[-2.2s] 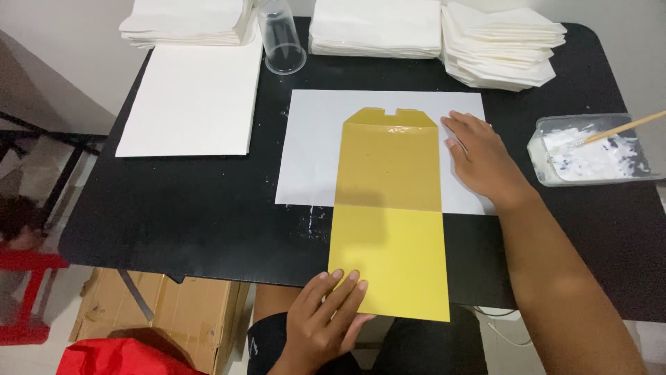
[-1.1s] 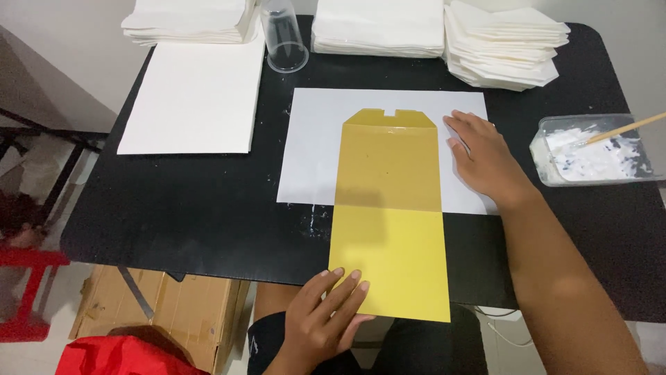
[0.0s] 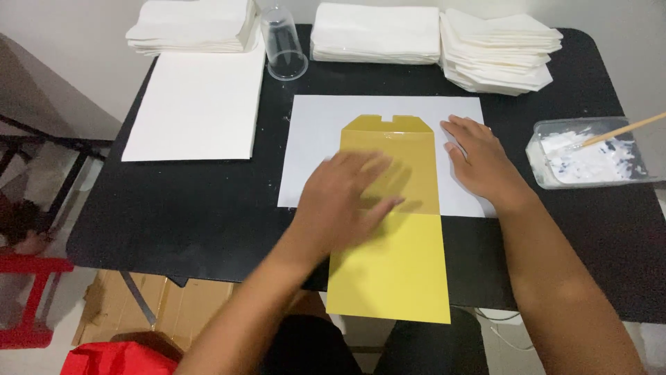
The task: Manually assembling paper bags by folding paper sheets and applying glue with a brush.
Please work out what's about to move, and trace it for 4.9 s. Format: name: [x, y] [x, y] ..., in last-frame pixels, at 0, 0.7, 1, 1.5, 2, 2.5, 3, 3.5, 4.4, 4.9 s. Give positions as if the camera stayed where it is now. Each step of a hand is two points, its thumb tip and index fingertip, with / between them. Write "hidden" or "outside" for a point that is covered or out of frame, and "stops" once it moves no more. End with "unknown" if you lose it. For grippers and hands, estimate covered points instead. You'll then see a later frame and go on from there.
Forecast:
white paper sheet: [385, 153] [381, 153] [386, 153] [362, 149] stops
left hand: [394, 204]/[390, 164] [402, 176]/[388, 130] [401, 178]/[387, 131] [401, 177]/[387, 130] [384, 152]/[384, 119] [400, 174]/[389, 129] [397, 175]/[387, 128] [397, 174]/[387, 127] [428, 187]/[438, 158] [445, 139]/[440, 109]
right hand: [449, 140]/[444, 124] [451, 144]/[470, 118] [470, 137]/[516, 114] [419, 141]/[419, 94] [402, 141]/[390, 116] [416, 149]/[417, 122] [409, 125]/[420, 108] [410, 149]/[423, 117] [416, 229]/[424, 194] [414, 226]/[426, 198]

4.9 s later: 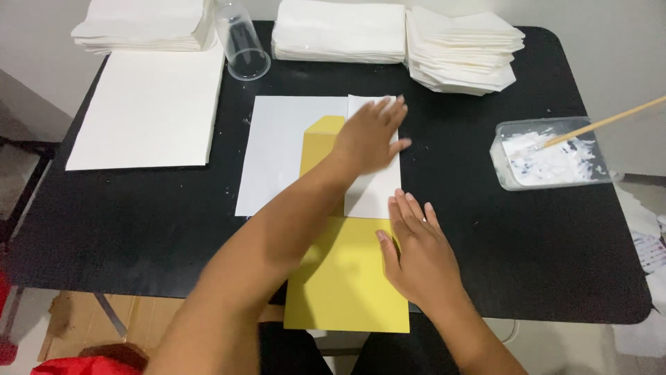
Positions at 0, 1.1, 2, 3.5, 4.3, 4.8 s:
left hand: [410, 142]/[406, 111] [364, 228]/[375, 201] [366, 231]/[373, 201] [288, 108]/[278, 94] [296, 118]/[284, 96] [291, 124]/[272, 92]
right hand: [377, 233]/[390, 203] [341, 136]/[354, 110] [569, 113]/[554, 111] [344, 143]/[345, 121] stops

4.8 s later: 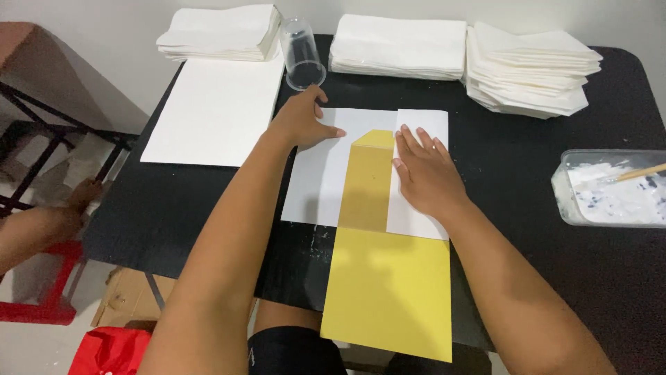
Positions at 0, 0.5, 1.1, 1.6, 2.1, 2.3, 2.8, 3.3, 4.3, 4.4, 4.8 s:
white paper sheet: [373, 170] [373, 170] [373, 170] [373, 170] [370, 167] [371, 168] [382, 166] [397, 166] stops
left hand: [340, 134]/[325, 102] [332, 131]/[314, 103] [336, 142]/[306, 120] [336, 133]/[314, 108] [340, 127]/[329, 109] [337, 128]/[309, 113] [340, 133]/[333, 143] [395, 143]/[387, 160] [401, 140]/[387, 152] [399, 151]/[388, 153] [398, 182]/[402, 160]
right hand: [395, 157]/[397, 136] [395, 157]/[397, 135] [395, 155]/[397, 135] [395, 157]/[396, 134] [394, 156]/[396, 134] [395, 156]/[395, 134] [394, 156]/[395, 134] [398, 158]/[395, 132] [407, 160]/[400, 130] [406, 153]/[404, 127] [411, 144]/[413, 120]

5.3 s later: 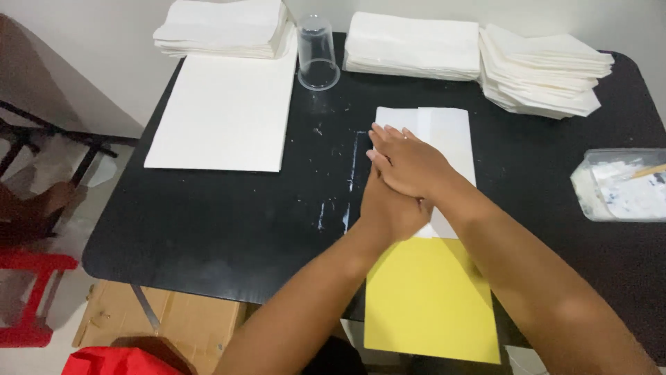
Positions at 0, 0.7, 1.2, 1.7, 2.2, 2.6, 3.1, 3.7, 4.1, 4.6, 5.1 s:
yellow bag template: [427, 241] [427, 241] [429, 241] [492, 280] [508, 297] stops
white paper sheet: [425, 170] [425, 170] [427, 172] [485, 206] [502, 218] [515, 224] stops
left hand: [433, 193]/[423, 166] [437, 190]/[427, 157] [442, 189]/[431, 153] [504, 227]/[482, 183] [514, 233]/[497, 189] [476, 179]/[459, 145] [480, 176]/[458, 141] [458, 163]/[438, 130] [480, 291]/[449, 227] [502, 346]/[472, 277] [458, 320]/[446, 291]
right hand: [371, 150]/[370, 137] [439, 173]/[465, 202] [487, 334]/[476, 348] outside [523, 311]/[516, 278] [509, 302]/[495, 266] [507, 305]/[486, 273] [505, 304]/[486, 272] [504, 303]/[485, 273] [522, 287]/[518, 272] [525, 233]/[520, 211]

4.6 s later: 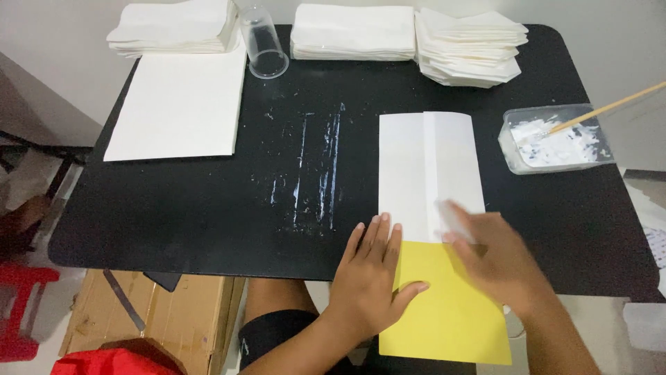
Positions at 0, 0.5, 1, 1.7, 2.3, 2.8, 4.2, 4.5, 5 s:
white paper sheet: [430, 175] [430, 175] [425, 176] [413, 169] [434, 165] [436, 169] [406, 168] stops
wooden glue brush: [607, 107] [607, 107] [607, 107] [607, 107] [607, 107] [653, 91] [647, 120] [635, 110] [433, 110]
left hand: [427, 284]/[400, 227] [388, 266]/[378, 242] [399, 280]/[385, 247] [409, 279]/[402, 261] [420, 264]/[404, 228] [412, 257]/[401, 223] [367, 259]/[354, 228] [369, 263]/[355, 228] [364, 261]/[353, 224]
right hand: [446, 233]/[447, 223] [444, 184]/[447, 169] [437, 172]/[447, 154] [372, 192]/[351, 197] [665, 89]/outside [665, 81]/outside outside outside [419, 109]/[423, 100]

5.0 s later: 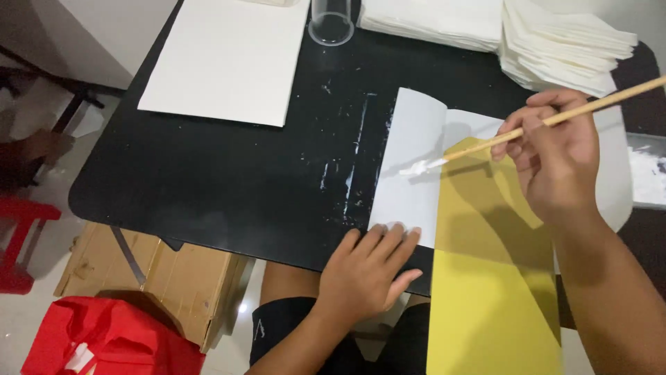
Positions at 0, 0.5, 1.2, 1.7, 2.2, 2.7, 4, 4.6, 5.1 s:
wooden glue brush: [546, 122] [501, 134] [481, 149] [474, 149] [478, 154] [473, 150] [470, 125] [460, 94] [465, 84]
left hand: [422, 273]/[417, 232] [453, 297]/[446, 245] [461, 296]/[446, 239] [459, 294]/[447, 237] [458, 295]/[445, 239] [460, 295]/[441, 233] [457, 292]/[439, 235] stops
right hand: [528, 118]/[535, 108] [523, 123]/[529, 113] [455, 164]/[460, 153] [449, 167]/[454, 156] [472, 157]/[482, 145] [449, 164]/[456, 152] [459, 134]/[473, 125] [442, 118]/[450, 112] [451, 101]/[461, 95]

